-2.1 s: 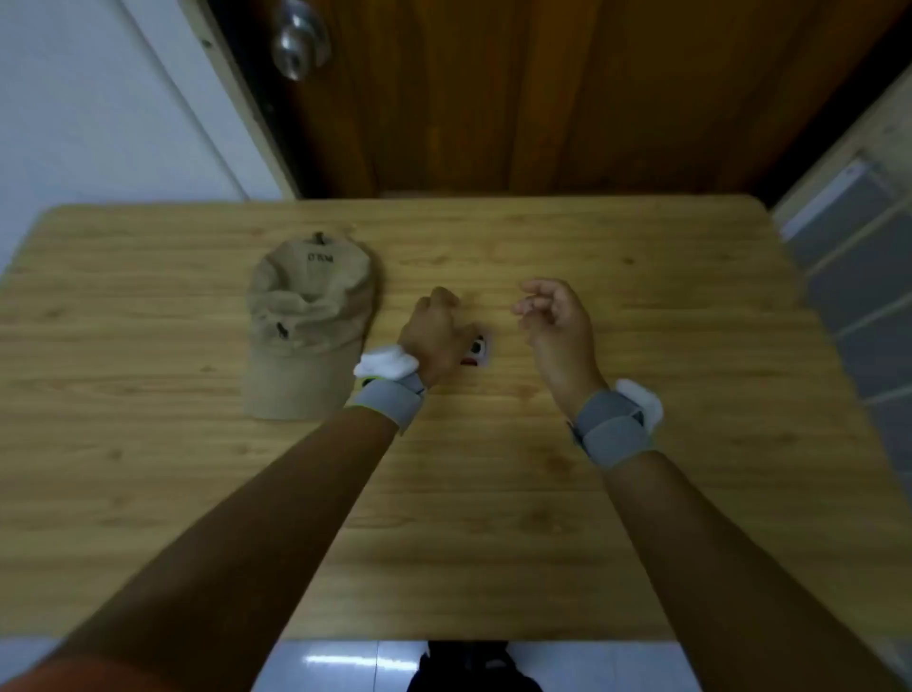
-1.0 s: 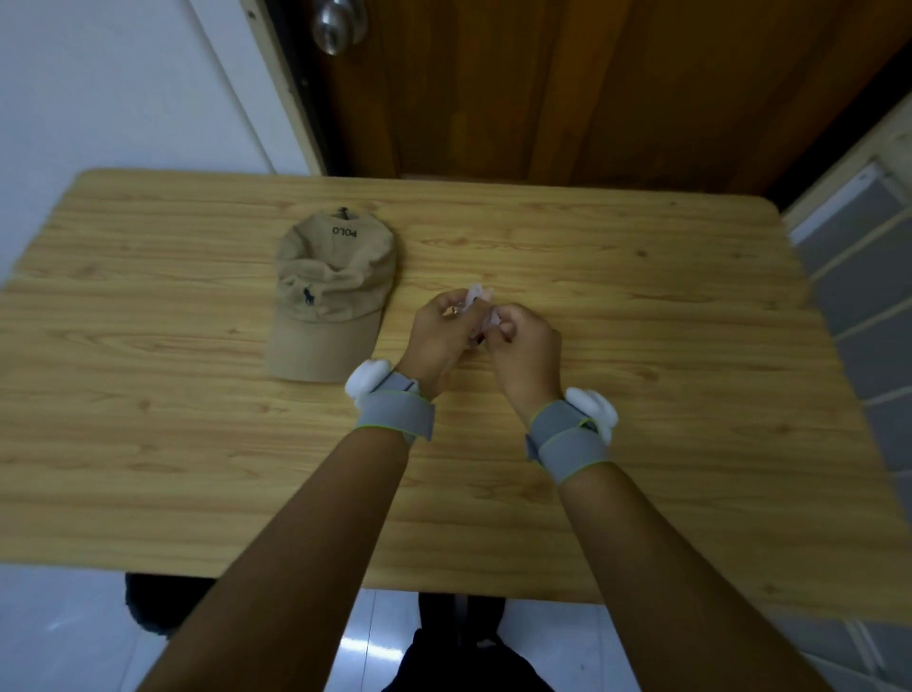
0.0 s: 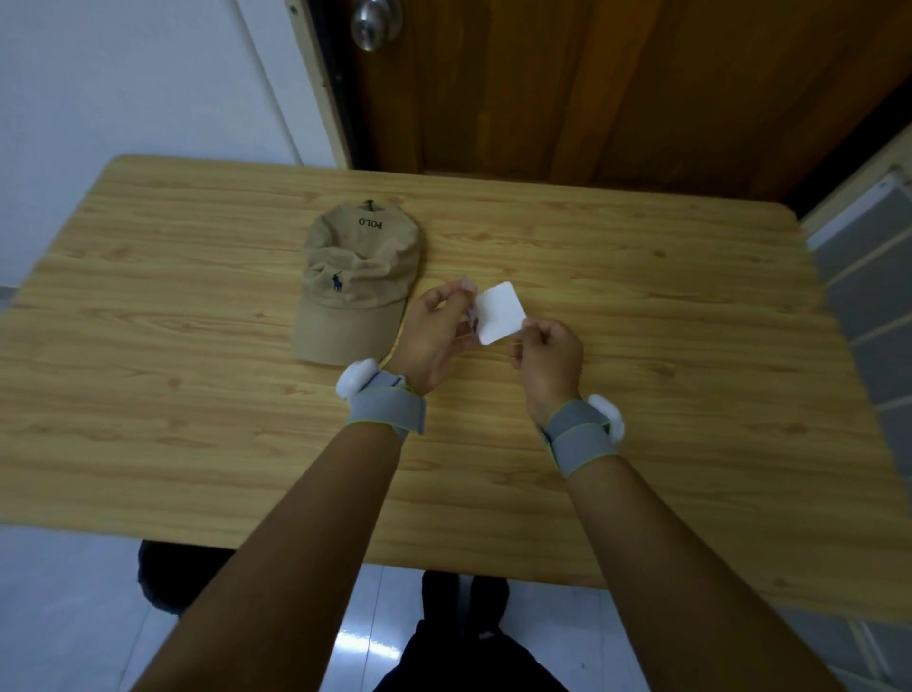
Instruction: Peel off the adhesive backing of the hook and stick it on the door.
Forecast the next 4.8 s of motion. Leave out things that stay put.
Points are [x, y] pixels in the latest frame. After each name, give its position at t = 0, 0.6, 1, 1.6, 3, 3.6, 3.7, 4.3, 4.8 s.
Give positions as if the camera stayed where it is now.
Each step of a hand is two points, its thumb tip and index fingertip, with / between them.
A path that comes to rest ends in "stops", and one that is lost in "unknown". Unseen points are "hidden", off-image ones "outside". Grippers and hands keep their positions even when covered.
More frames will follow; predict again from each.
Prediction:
panda adhesive hook: [469, 302] [452, 285] [469, 93] hidden hidden hidden hidden hidden hidden
white square adhesive backing: [499, 312] [506, 353] stops
left hand: [470, 290]/[472, 291] [467, 276]/[450, 270] [511, 77]/[467, 46] outside outside outside outside outside outside
right hand: [530, 329]/[519, 328] [483, 295]/[479, 297] [524, 123]/[523, 123] outside outside outside outside outside outside

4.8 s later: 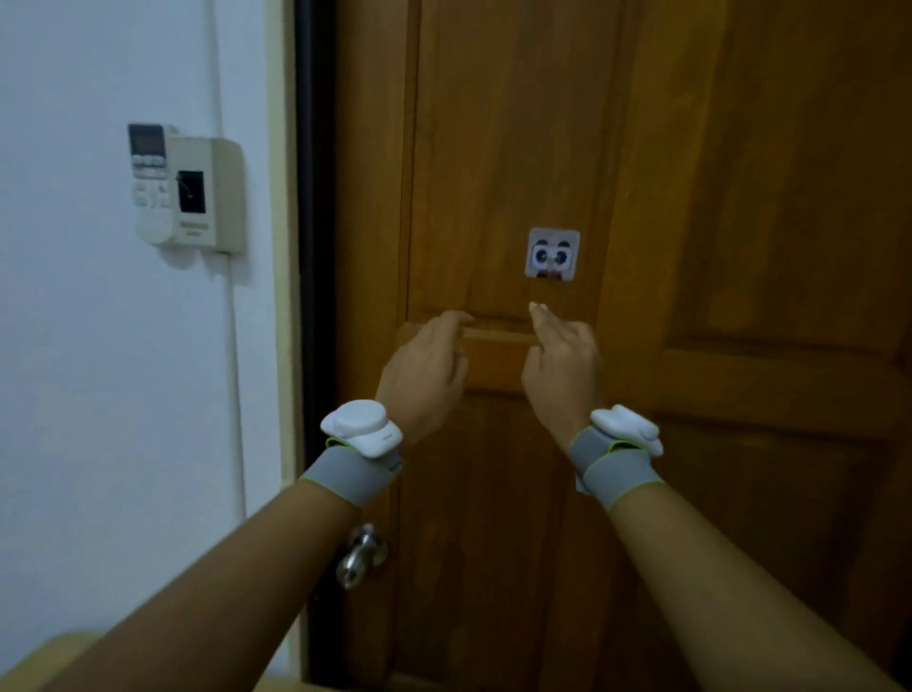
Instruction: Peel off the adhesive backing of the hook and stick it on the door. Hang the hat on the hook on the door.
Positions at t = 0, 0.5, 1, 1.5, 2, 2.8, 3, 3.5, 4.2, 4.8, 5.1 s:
beige Polo cap: outside outside outside outside [465, 544] [540, 369] [541, 378] [542, 381] [542, 381] [539, 384] [538, 372]
left hand: [457, 355]/[466, 325] [313, 628]/[319, 618] outside [365, 656]/[363, 650] [486, 395]/[484, 392] [545, 259]/[525, 268] [544, 268]/[528, 280] [502, 253]/[492, 260] [505, 270]/[494, 276] [525, 298]/[514, 294] [524, 288]/[505, 309]
right hand: [538, 354]/[530, 316] [385, 627]/[391, 625] outside [381, 657]/[384, 659] [522, 396]/[523, 403] [572, 261]/[581, 270] [571, 270]/[576, 283] [589, 273]/[605, 257] [608, 295]/[618, 268] [585, 305]/[592, 297] [587, 299]/[597, 319]

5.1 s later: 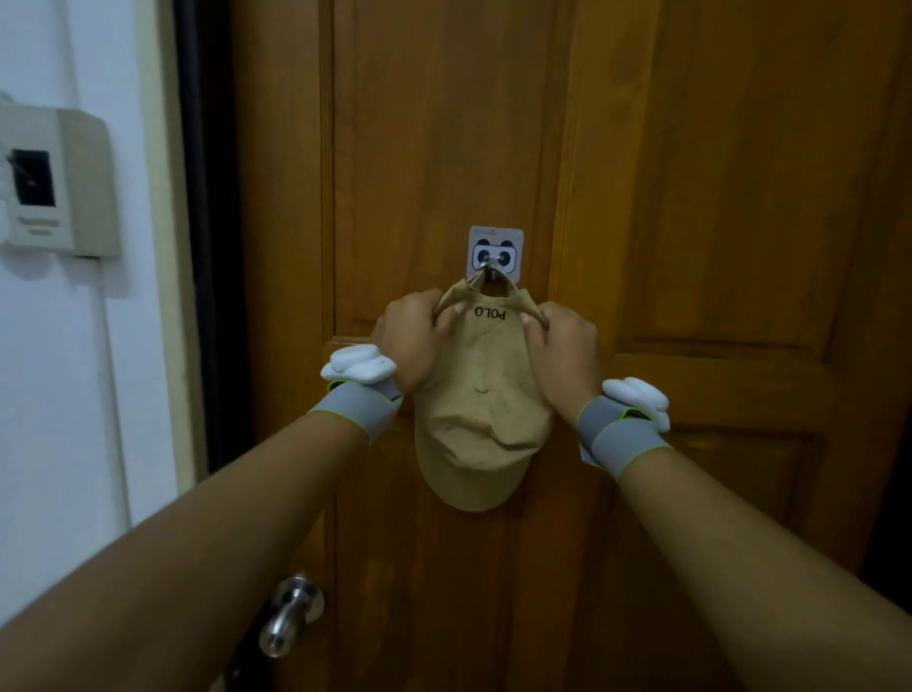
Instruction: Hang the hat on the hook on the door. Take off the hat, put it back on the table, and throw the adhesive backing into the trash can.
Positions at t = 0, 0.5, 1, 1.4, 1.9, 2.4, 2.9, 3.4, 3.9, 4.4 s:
beige Polo cap: [482, 397] [409, 439] outside outside outside outside outside outside hidden hidden
left hand: [461, 303]/[442, 327] [368, 320]/[358, 358] outside outside outside outside outside unknown
right hand: [530, 313]/[541, 335] [465, 351]/[482, 376] outside outside outside outside outside unknown

